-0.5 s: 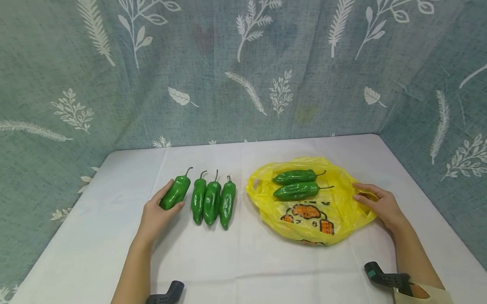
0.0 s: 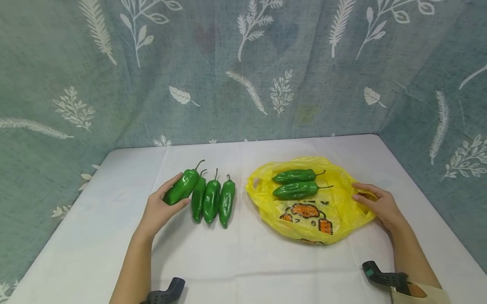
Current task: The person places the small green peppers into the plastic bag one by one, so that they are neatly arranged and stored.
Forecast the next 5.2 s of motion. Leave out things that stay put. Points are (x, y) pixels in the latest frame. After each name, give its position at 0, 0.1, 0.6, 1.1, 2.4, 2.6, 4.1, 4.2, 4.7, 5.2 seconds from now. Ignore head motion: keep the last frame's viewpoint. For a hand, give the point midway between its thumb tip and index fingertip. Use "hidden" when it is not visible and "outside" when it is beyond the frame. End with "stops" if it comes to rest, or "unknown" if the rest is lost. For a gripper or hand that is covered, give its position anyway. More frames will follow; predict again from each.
green pepper: (183, 187) (186, 184) (206, 179) (227, 174) (290, 188) (297, 191) (306, 200) (305, 200) (301, 201) (301, 201)
left hand: (178, 185) (182, 183) (202, 178) (222, 176) (281, 190) (289, 193) (296, 198) (294, 196) (283, 190) (270, 189)

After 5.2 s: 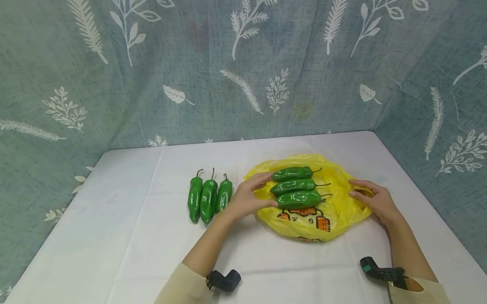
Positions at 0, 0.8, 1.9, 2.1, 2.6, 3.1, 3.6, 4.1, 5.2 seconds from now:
green pepper: (195, 198) (195, 198) (195, 198) (195, 198) (195, 198) (192, 191) (191, 192) (190, 191) (193, 182)
left hand: (267, 188) (240, 188) (197, 181) (192, 180) (187, 182) (182, 187) (182, 191) (182, 190) (185, 180)

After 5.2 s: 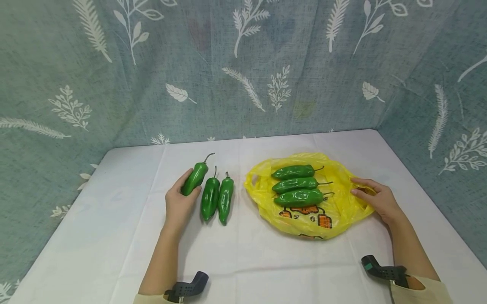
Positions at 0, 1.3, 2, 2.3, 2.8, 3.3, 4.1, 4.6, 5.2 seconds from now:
green pepper: (194, 179) (214, 186) (245, 184) (258, 186) (288, 194) (304, 200) (307, 209) (306, 209) (302, 210)
left hand: (187, 177) (208, 186) (237, 185) (251, 186) (278, 194) (296, 201) (300, 205) (296, 199) (277, 183)

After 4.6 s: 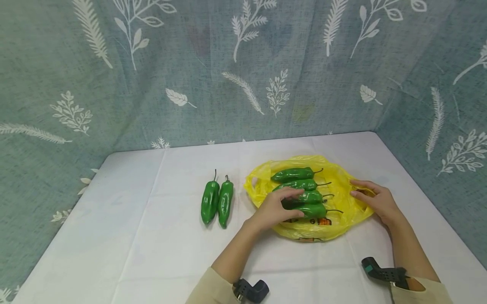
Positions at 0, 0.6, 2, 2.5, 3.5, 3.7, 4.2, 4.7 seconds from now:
green pepper: (209, 201) (209, 201) (209, 201) (209, 201) (210, 197) (210, 196) (207, 193) (205, 187)
left hand: (295, 201) (276, 186) (220, 179) (207, 178) (209, 193) (209, 196) (203, 193) (197, 188)

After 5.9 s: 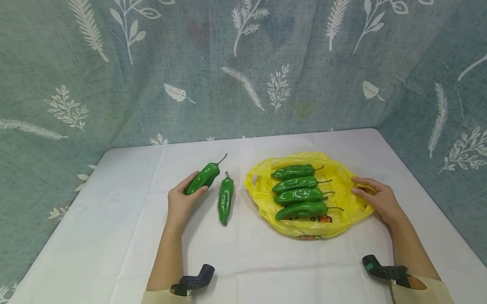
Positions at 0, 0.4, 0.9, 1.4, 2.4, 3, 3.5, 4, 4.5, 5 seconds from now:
green pepper: (202, 179) (215, 180) (228, 175) (241, 167) (272, 163) (294, 170) (299, 170) (300, 170) (298, 171) (294, 171)
left hand: (195, 178) (206, 180) (219, 175) (233, 167) (263, 163) (281, 169) (287, 169) (290, 168) (289, 165) (279, 165)

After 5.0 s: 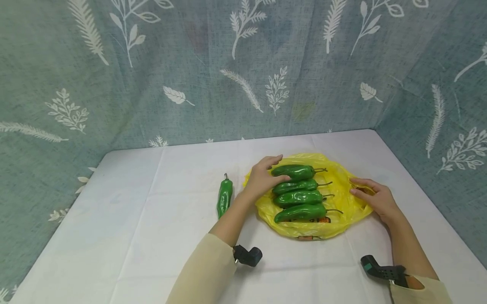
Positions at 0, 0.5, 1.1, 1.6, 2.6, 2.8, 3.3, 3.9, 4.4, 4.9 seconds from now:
green pepper: (225, 198) (225, 198) (225, 198) (225, 198) (225, 198) (225, 192) (224, 192) (226, 188) (227, 189) (229, 190)
left hand: (277, 166) (266, 166) (255, 175) (237, 183) (223, 189) (223, 190) (219, 191) (218, 186) (219, 189) (221, 189)

